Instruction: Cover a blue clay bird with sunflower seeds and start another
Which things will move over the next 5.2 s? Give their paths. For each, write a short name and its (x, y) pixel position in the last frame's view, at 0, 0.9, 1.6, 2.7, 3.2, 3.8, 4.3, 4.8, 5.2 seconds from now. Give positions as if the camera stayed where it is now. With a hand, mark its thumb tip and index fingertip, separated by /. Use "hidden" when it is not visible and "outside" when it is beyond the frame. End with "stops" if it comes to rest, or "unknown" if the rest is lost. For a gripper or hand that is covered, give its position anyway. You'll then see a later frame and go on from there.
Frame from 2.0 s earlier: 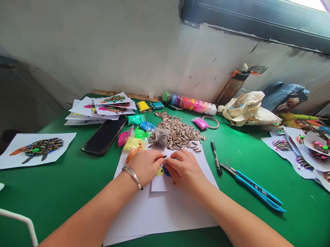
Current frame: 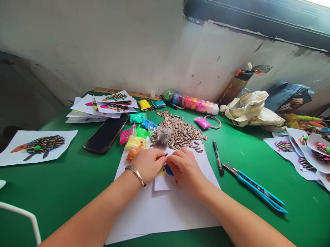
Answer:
striped sunflower seed: (166, 155) (166, 155) (165, 154) (165, 156) (166, 157) (175, 152) (170, 162) (167, 165) (166, 165)
left hand: (165, 157)/(161, 168) (165, 158)/(162, 169) (163, 157)/(161, 167) (162, 158)/(160, 168) (165, 159)/(164, 168) (169, 158)/(167, 167) (163, 159)/(161, 166) (164, 163)/(161, 169) (164, 163)/(158, 169)
right hand: (169, 160)/(167, 166) (172, 161)/(167, 165) (173, 162)/(172, 165) (168, 174)/(170, 166) (171, 159)/(164, 159) (180, 149)/(177, 150) (177, 166)/(168, 167) (175, 167)/(174, 175) (174, 169)/(172, 173)

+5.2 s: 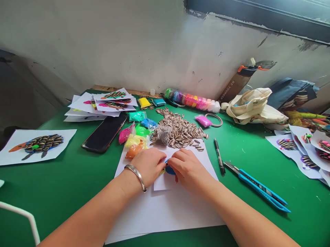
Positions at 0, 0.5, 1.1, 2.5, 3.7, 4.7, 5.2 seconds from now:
left hand: (164, 162)/(158, 168) (162, 163)/(160, 169) (162, 162)/(160, 169) (159, 156)/(159, 163) (161, 159)/(160, 168) (161, 169)/(162, 174) (161, 167)/(159, 174)
right hand: (174, 168)/(173, 171) (174, 167)/(173, 172) (175, 161)/(171, 163) (166, 157)/(166, 162) (172, 158)/(170, 166) (168, 164)/(172, 167) (175, 153)/(174, 160)

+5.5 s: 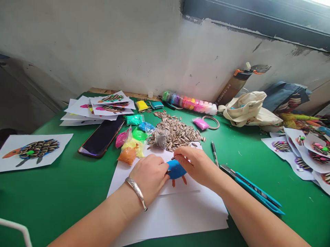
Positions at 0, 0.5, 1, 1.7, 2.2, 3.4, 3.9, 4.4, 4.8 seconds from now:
striped sunflower seed: hidden (176, 160) (169, 159) (163, 166) (166, 162) hidden hidden hidden (171, 170)
left hand: (167, 173)/(165, 174) (168, 165)/(170, 168) (171, 162)/(173, 162) (159, 158)/(163, 158) (159, 160)/(163, 162) stops
right hand: (179, 156)/(176, 161) (180, 160)/(175, 159) (177, 163)/(167, 160) (174, 172)/(164, 176) (175, 166)/(167, 167) (175, 178)/(168, 185) (177, 178)/(173, 186) (180, 175)/(175, 184) (176, 170)/(172, 176)

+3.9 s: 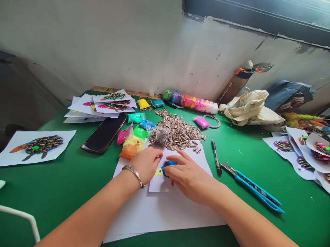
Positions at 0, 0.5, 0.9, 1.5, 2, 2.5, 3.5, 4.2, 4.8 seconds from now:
striped sunflower seed: hidden hidden (171, 166) (165, 165) (164, 165) (164, 165) (165, 165) (165, 165) hidden
left hand: (159, 156)/(163, 158) (159, 156)/(163, 158) (158, 157)/(163, 158) (157, 162)/(160, 166) (159, 164)/(160, 166) (159, 164)/(159, 166) (160, 164)/(160, 166) (159, 163)/(160, 165) (169, 159)/(169, 157)
right hand: (176, 175)/(173, 182) (179, 172)/(174, 180) (176, 166)/(172, 173) (172, 164)/(168, 169) (171, 164)/(173, 171) (172, 162)/(174, 170) (170, 162)/(170, 166) (173, 161)/(170, 165) (170, 163)/(163, 157)

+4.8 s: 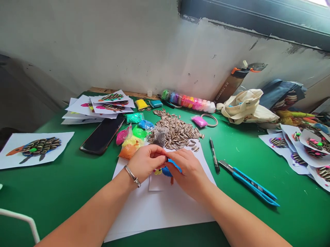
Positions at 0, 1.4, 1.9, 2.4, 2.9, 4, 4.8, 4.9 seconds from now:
striped sunflower seed: hidden hidden hidden hidden hidden (189, 140) (176, 157) (170, 166)
left hand: (168, 158)/(168, 156) (160, 165)/(158, 167) (160, 165)/(158, 166) (161, 166)/(159, 167) (163, 165)/(158, 168) (159, 161)/(160, 168) (160, 164)/(159, 169) (160, 166)/(159, 169)
right hand: (169, 162)/(162, 156) (171, 166)/(167, 171) (169, 168)/(166, 172) (171, 168)/(170, 174) (185, 152)/(183, 153) (192, 142)/(187, 143) (183, 157)/(179, 161) (176, 168)/(173, 174)

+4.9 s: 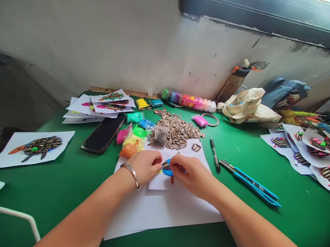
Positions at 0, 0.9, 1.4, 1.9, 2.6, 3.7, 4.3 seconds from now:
striped sunflower seed: (171, 165) (164, 169) stops
striped sunflower seed: hidden (177, 154) (177, 154) (177, 154) (178, 154) (172, 158) (169, 161)
right hand: (177, 167)/(174, 173) (171, 170)/(169, 172) (172, 169)/(169, 171) (174, 171)/(172, 179) (184, 154)/(179, 157) (177, 159)/(174, 162) (176, 159)/(173, 165)

